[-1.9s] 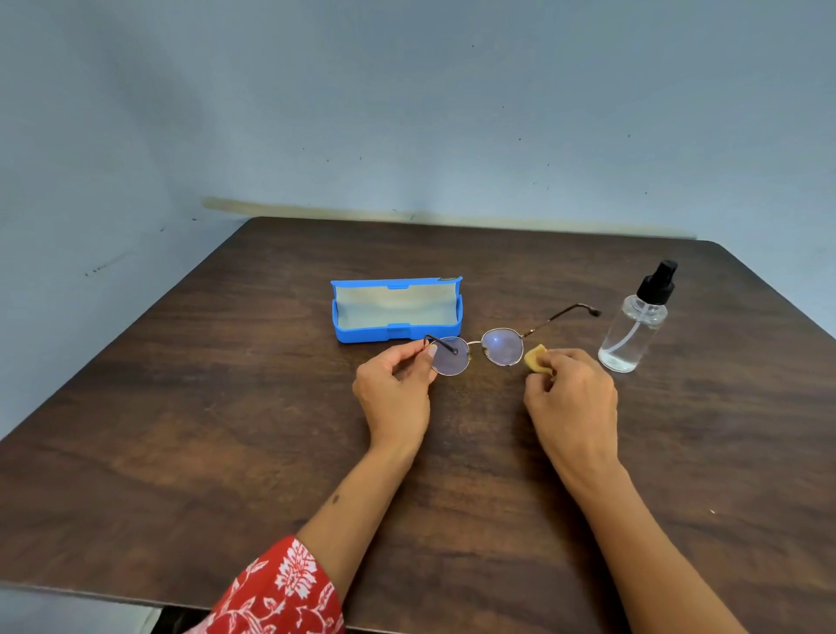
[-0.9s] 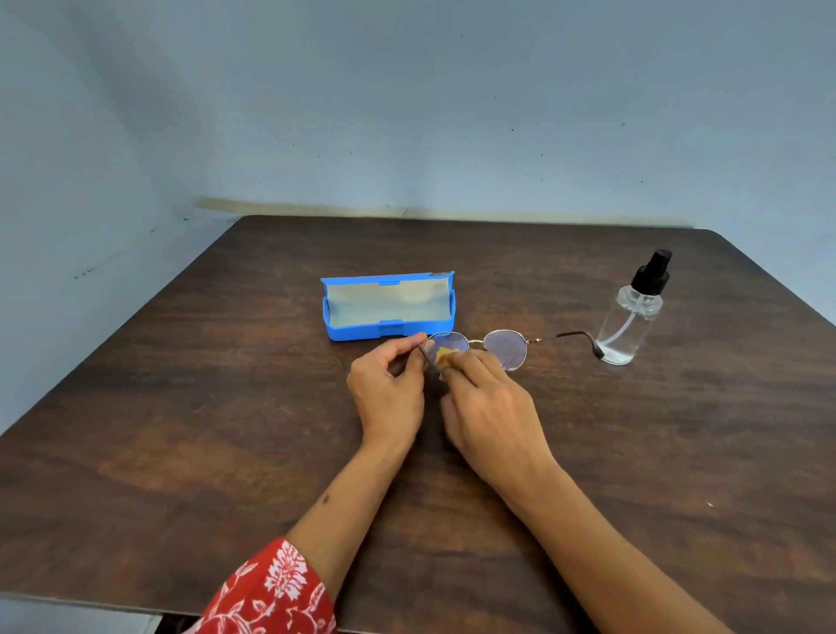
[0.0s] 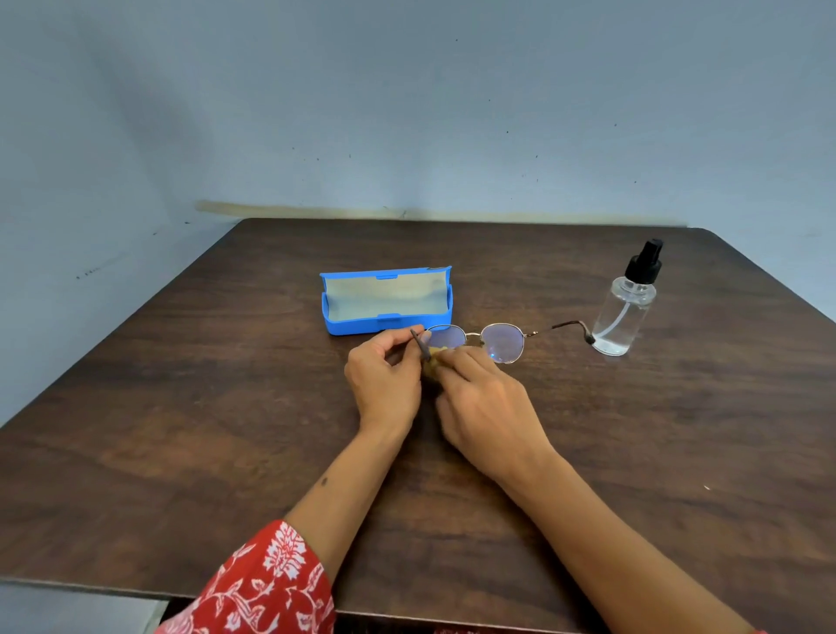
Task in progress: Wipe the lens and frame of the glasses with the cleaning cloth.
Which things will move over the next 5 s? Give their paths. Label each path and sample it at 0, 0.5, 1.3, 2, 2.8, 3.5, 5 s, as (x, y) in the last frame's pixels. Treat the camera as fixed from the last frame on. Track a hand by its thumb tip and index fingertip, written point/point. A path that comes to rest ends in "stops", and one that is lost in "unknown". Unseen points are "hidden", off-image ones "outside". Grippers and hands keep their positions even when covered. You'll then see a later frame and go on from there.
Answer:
yellow cleaning cloth: (435, 361) (451, 328) (449, 329) (445, 340) (454, 321) (447, 327) (440, 341)
right hand: (457, 388)/(438, 373) (463, 381)/(456, 346) (458, 371)/(450, 343) (465, 390)/(448, 360) (467, 365)/(454, 338) (465, 381)/(450, 345) (457, 399)/(445, 360)

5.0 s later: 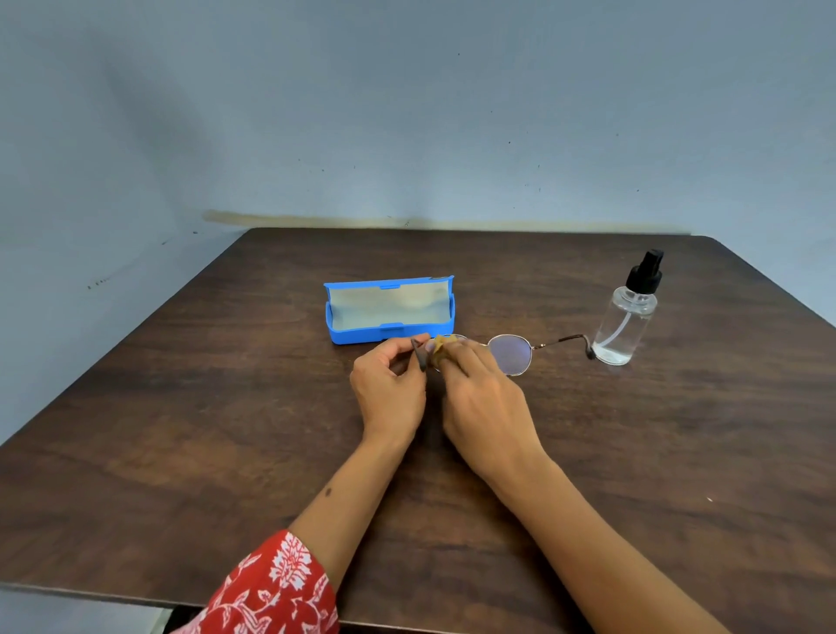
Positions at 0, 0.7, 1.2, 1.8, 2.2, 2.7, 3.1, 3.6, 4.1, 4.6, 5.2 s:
wire-rimmed glasses: (481, 346) (482, 349) (466, 344) (451, 337) (456, 333) stops
yellow cleaning cloth: (441, 349) (453, 331) (442, 371) (487, 335) (488, 337) (485, 337) (483, 339) (491, 340) (485, 339) (490, 338) (499, 337)
left hand: (426, 343)/(425, 334) (427, 345)/(430, 333) (412, 344)/(416, 337) (401, 341)/(398, 337) (406, 344)/(408, 333) (412, 341)/(409, 330) (408, 344)/(403, 335) (406, 345)/(406, 329) (408, 340)/(407, 326) stops
right hand: (458, 407)/(447, 368) (472, 389)/(457, 352) (468, 419)/(451, 396) (504, 370)/(490, 342) (508, 377)/(484, 341) (494, 371)/(484, 345) (498, 371)/(485, 342) (504, 371)/(488, 340) (494, 371)/(484, 341) (494, 372)/(485, 339) (504, 369)/(493, 338)

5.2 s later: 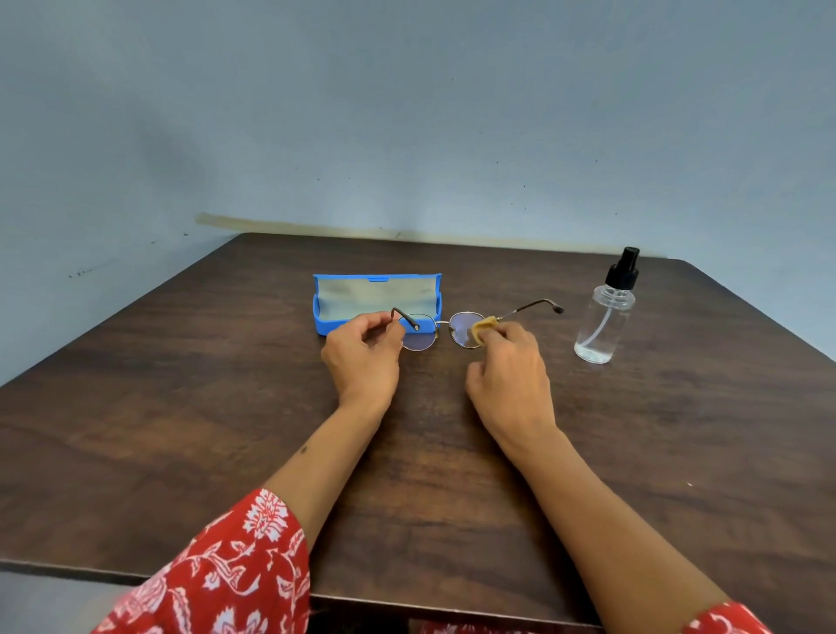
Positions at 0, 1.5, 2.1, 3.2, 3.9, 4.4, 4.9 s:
yellow cleaning cloth: (483, 331) (468, 336) (467, 325) (476, 333) (481, 334) (482, 335) (467, 336)

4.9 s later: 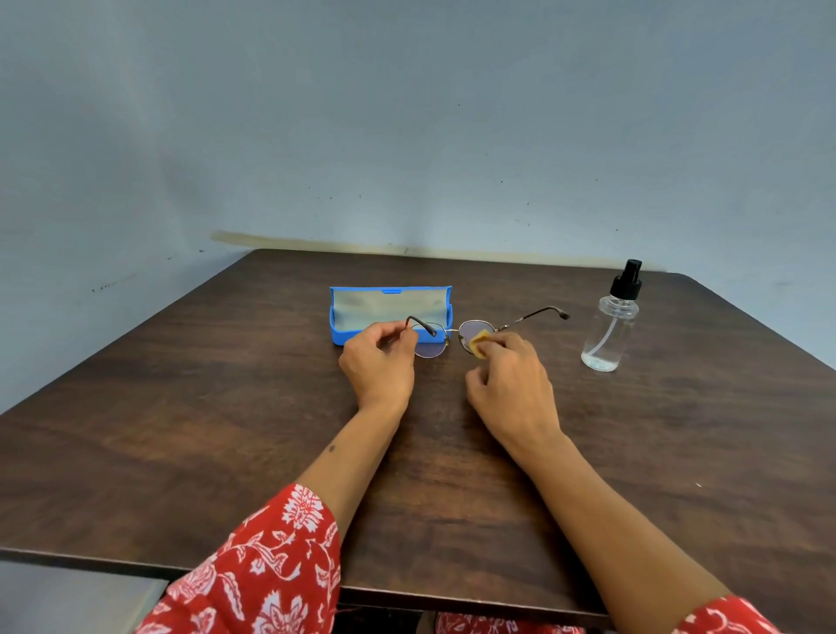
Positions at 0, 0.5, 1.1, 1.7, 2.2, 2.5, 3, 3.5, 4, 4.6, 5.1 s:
wire-rimmed glasses: (453, 332) (454, 332) (455, 332) (463, 338) (454, 331) (451, 334) (460, 334) (472, 342) (486, 337) (471, 304) (473, 307)
yellow cleaning cloth: (479, 344) (492, 343) (494, 342) (480, 338) (488, 343) (469, 354) (525, 341) (515, 331) (520, 325) (527, 332) (486, 342)
left hand: (409, 328)/(404, 321) (410, 328)/(406, 322) (410, 325)/(407, 320) (418, 330)/(417, 322) (409, 326)/(407, 321) (406, 325)/(404, 321) (409, 327)/(403, 319) (421, 329)/(418, 329) (431, 327)/(435, 327) (419, 303)/(423, 306) (425, 301)/(427, 307)
right hand: (486, 369)/(479, 347) (496, 367)/(489, 348) (498, 367)/(489, 350) (485, 367)/(475, 343) (495, 368)/(485, 346) (486, 372)/(471, 361) (537, 345)/(523, 327) (522, 324)/(519, 321) (536, 320)/(534, 315) (554, 322)/(533, 322) (478, 347)/(478, 335)

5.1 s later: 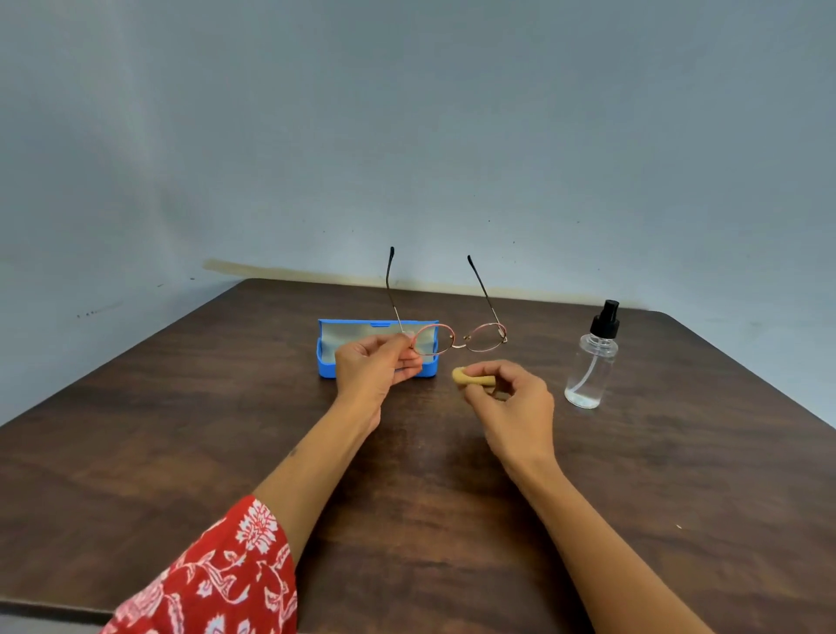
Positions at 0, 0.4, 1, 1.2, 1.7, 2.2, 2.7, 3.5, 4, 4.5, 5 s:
yellow cleaning cloth: (470, 378) (433, 329) (424, 342) (441, 330) (429, 324) (417, 342) (418, 337) (412, 341) (433, 330) (434, 326) (420, 335)
left hand: (411, 336)/(413, 342) (412, 337)/(419, 341) (408, 334)/(414, 339) (409, 337)/(413, 345) (407, 338)/(410, 345) (401, 338)/(406, 345) stops
right hand: (462, 382)/(462, 371) (444, 342)/(438, 334) (431, 360)/(424, 344) (448, 355)/(445, 333) (437, 359)/(433, 334) (426, 378)/(419, 353) (431, 373)/(423, 349) (430, 379)/(420, 355) (445, 372)/(437, 342) (448, 362)/(437, 334) (433, 374)/(422, 344)

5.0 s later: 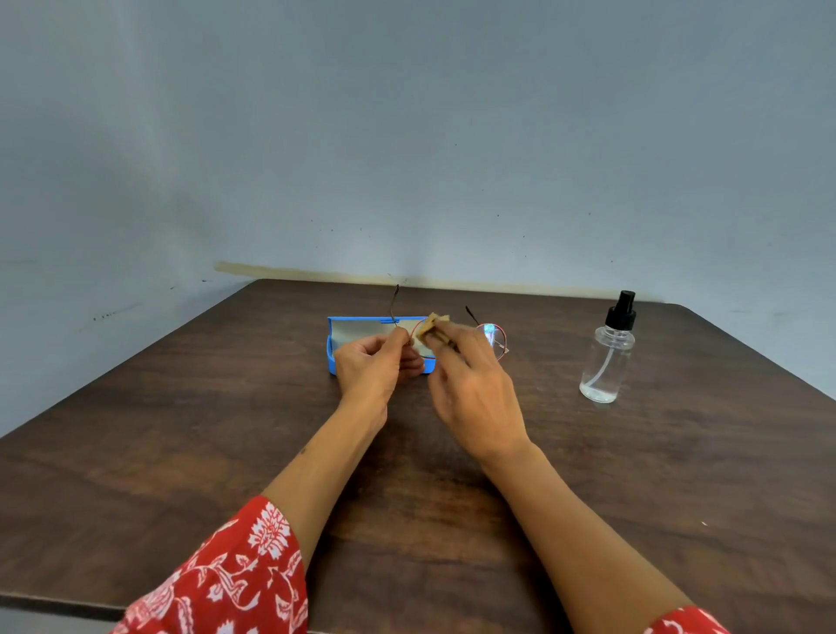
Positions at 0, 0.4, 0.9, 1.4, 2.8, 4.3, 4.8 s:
wire-rimmed glasses: (461, 341) (459, 340) (459, 339) (454, 338) (463, 338) (455, 330) (453, 324)
yellow cleaning cloth: (430, 329) (426, 334) (419, 341) (417, 339) (442, 317) (434, 329) (441, 323)
left hand: (407, 337)/(414, 345) (405, 338)/(412, 344) (403, 337)/(410, 343) (400, 335)/(406, 343) (407, 337)/(415, 345) (400, 333)/(407, 339) (398, 326)/(405, 331)
right hand: (444, 368)/(432, 338) (440, 362)/(426, 341) (437, 367)/(422, 355) (438, 379)/(424, 354) (457, 352)/(444, 325) (451, 367)/(438, 337) (456, 349)/(447, 329)

